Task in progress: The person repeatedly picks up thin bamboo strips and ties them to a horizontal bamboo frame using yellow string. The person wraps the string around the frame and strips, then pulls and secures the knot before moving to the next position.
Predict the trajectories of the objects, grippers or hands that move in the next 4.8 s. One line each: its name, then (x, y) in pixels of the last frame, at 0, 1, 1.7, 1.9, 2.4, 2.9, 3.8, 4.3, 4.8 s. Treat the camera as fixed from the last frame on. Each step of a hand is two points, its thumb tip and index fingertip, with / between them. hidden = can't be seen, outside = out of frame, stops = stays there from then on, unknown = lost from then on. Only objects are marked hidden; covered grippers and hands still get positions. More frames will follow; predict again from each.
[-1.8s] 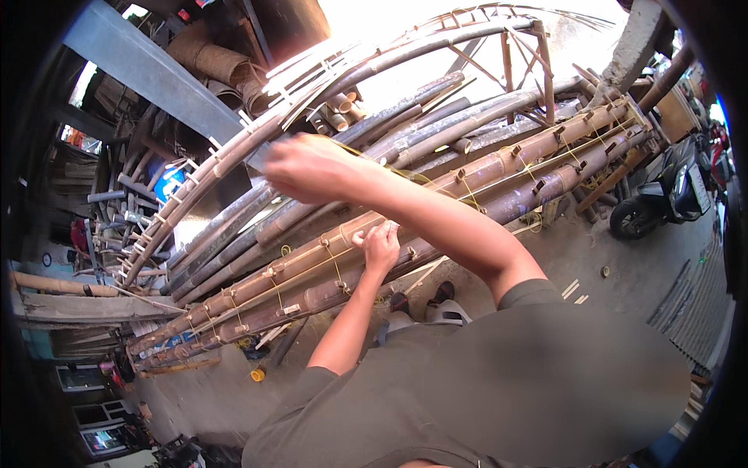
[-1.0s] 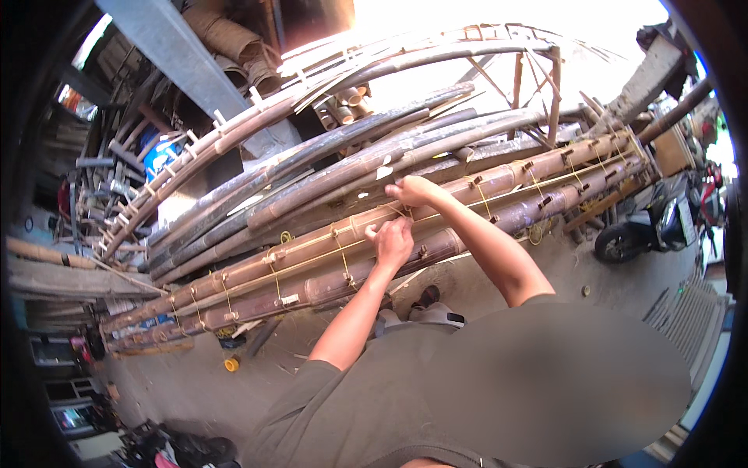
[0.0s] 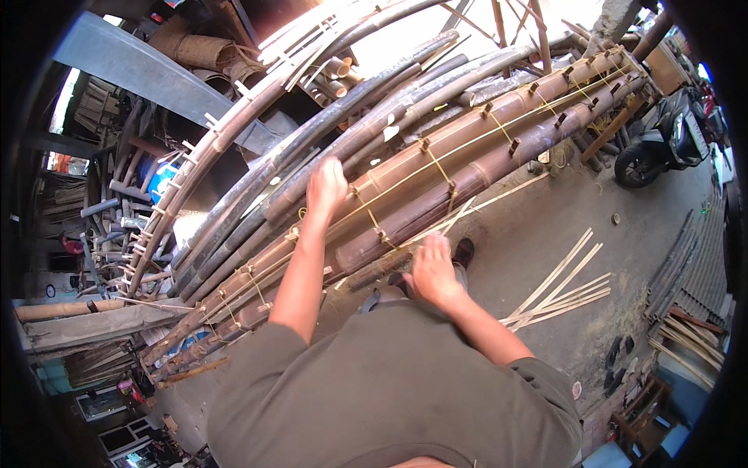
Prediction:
yellow string: (368, 213) (306, 175) (330, 159) (307, 257) (274, 241) (299, 266) stops
yellow string: hidden hidden hidden hidden hidden hidden (260, 274) (181, 297) (267, 302)
left hand: (343, 164)/(341, 164) (361, 209)/(361, 206) (330, 165)/(327, 161) (296, 229)/(292, 221) (308, 249)/(313, 242) (282, 210)/(293, 212) (213, 267)/(215, 263) (265, 284)/(267, 279) (262, 283)/(268, 283)
right hand: (411, 271)/(423, 244) (323, 177)/(330, 199) (367, 281)/(368, 273) (325, 299)/(321, 298) (279, 228)/(297, 212) (311, 309)/(329, 310) (292, 327)/(287, 330) (205, 298)/(213, 298) (268, 339)/(279, 337)

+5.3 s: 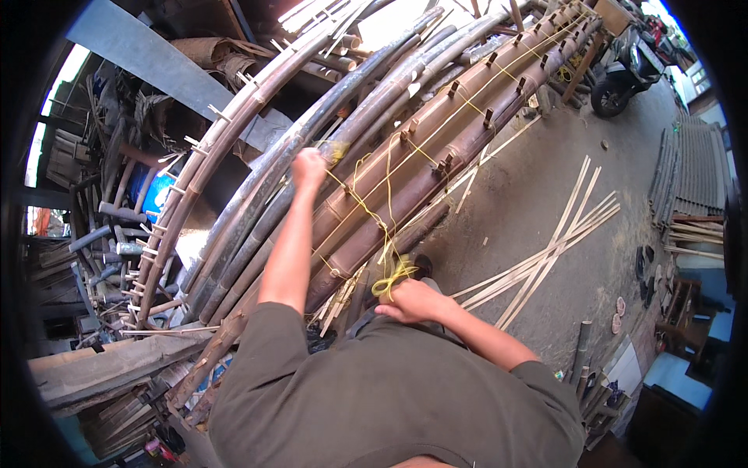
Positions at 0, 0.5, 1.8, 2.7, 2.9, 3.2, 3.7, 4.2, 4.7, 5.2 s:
yellow string: (368, 211) (357, 294) (366, 204) (366, 204) (366, 204) (366, 204) hidden hidden hidden hidden
yellow string: hidden hidden (276, 259) (326, 250) (326, 250) (326, 250) (326, 250) hidden hidden hidden
yellow string: hidden hidden hidden (285, 287) (304, 302) (276, 285) (283, 291) (312, 244) hidden hidden
left hand: (313, 153)/(315, 151) (376, 236)/(393, 229) (316, 252)/(318, 248) (261, 249)/(258, 247) (291, 290)/(286, 284) (283, 279)/(292, 281) (249, 256)/(258, 254) (292, 199)/(287, 185) (503, 288)/(504, 276) (530, 277)/(529, 271)
right hand: (379, 316)/(393, 310) (332, 355)/(343, 342) (272, 236)/(290, 242) (310, 326)/(307, 329) (282, 291)/(280, 302) (250, 271)/(263, 257) (297, 333)/(310, 330) (393, 295)/(391, 287) (512, 267)/(508, 268) (510, 260)/(516, 267)

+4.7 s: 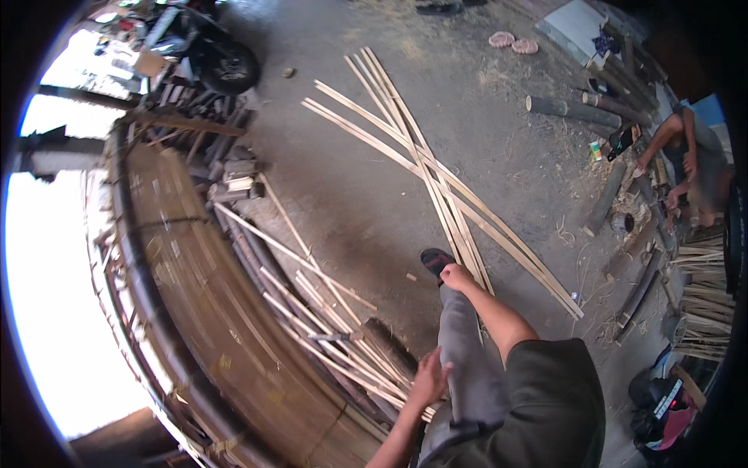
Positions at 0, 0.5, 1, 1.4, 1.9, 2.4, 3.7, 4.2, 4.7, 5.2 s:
long thin bamboo strip: hidden (449, 211) (448, 192) (426, 81) (172, 218) (245, 366) (162, 243) (164, 228) stops
yellow string: hidden hidden hidden hidden hidden hidden (106, 164) (106, 164) (108, 200) (114, 161)
left hand: (452, 366)/(439, 347) (453, 286)/(444, 278) (460, 272)/(455, 265) (426, 306)/(426, 309) (180, 358)/(192, 350) outside (118, 184)/(120, 187) (119, 175)/(122, 177) (116, 167)/(120, 168) (104, 171)/(109, 169)
right hand: (442, 272)/(444, 273) (441, 230)/(451, 220) (448, 218)/(453, 214) (395, 73)/(396, 77) (91, 247)/(91, 247) (160, 321)/(161, 315) (187, 127)/(195, 126) (128, 149)/(132, 155) (102, 195)/(110, 193) (123, 151)/(130, 142)

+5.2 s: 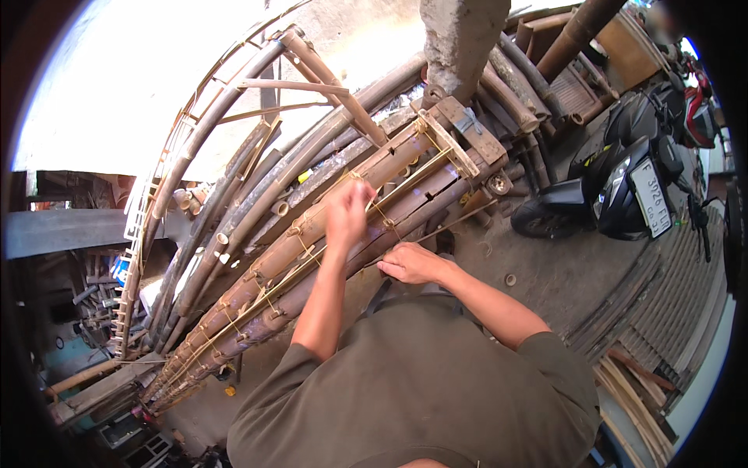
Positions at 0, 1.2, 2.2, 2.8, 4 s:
yellow string: (380, 213) (370, 201) stops
yellow string: (432, 138) (417, 92) (416, 136) stops
yellow string: (306, 246) (306, 246) (318, 258) (306, 306) (328, 235)
yellow string: hidden hidden (266, 294) (266, 294) (261, 268)
left hand: (361, 185)/(369, 184) (427, 155)/(425, 158) (319, 258)/(312, 246) (314, 253)/(318, 253) (276, 284)/(280, 279)
right hand: (383, 266)/(398, 271) (448, 197)/(451, 190) (363, 257)/(355, 260) (315, 299)/(325, 298) (239, 254)/(258, 241)

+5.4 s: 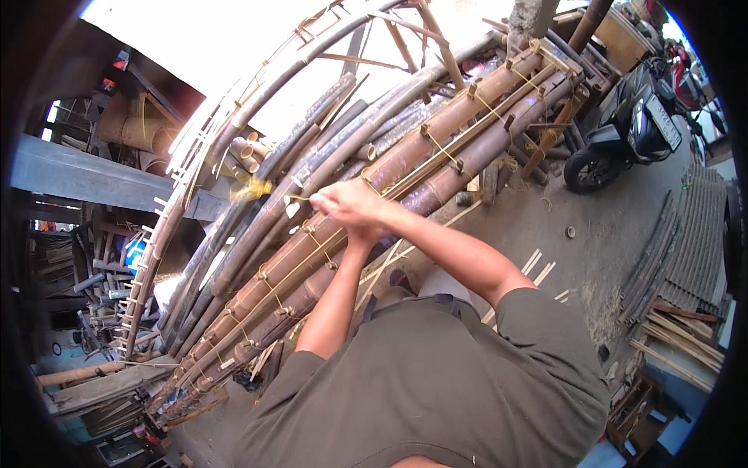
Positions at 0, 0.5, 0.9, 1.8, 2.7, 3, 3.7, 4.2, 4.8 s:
yellow string: (280, 193) (407, 218) (387, 197) (373, 176) (411, 243) (413, 237) (375, 194) (457, 229) (382, 197)
left hand: (380, 201)/(376, 193) (377, 198)/(380, 199) (339, 160)/(335, 162) (356, 223)/(355, 219) (373, 212)/(371, 208) (374, 213)/(372, 208) (375, 209)/(377, 206) (383, 213)/(380, 208) (383, 209)/(380, 212)
right hand: (314, 202)/(325, 208) (394, 261)/(407, 264) (404, 232)/(410, 243) (382, 144)/(384, 161) (429, 259)/(425, 241) (423, 240)/(418, 243) (367, 217)/(395, 224) (475, 211)/(462, 226) (376, 178)/(356, 178)

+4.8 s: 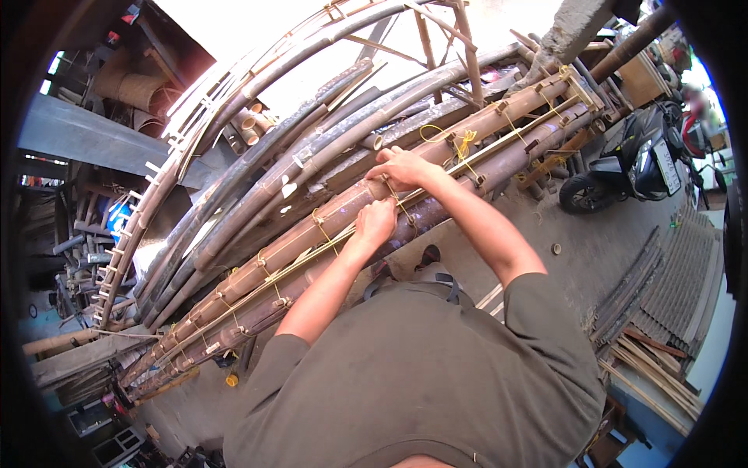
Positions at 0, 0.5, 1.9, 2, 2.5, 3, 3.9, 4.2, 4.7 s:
yellow string: hidden hidden (329, 243) (329, 243) (329, 243) (329, 243) (275, 282) (225, 299) (270, 301)
yellow string: (395, 197) (372, 185) (392, 193) (396, 200) stops
yellow string: (326, 235) (326, 235) (326, 235) (326, 235) (326, 235) (286, 226) (337, 232) stops
left hand: (393, 208)/(389, 210) (390, 212)/(389, 213) (392, 208)/(389, 202) (386, 211)/(384, 202) (328, 246)/(323, 236) (330, 230)/(334, 227) (263, 217)/(264, 212) (282, 270)/(276, 262) (271, 272)/(277, 272)
right hand: (390, 176)/(370, 173) (374, 142)/(383, 158) (385, 112)/(388, 107) (385, 118)/(383, 116) (354, 267)/(343, 274) (299, 208)/(315, 215) (300, 331)/(294, 323) (235, 301)/(237, 299) (276, 344)/(295, 343)

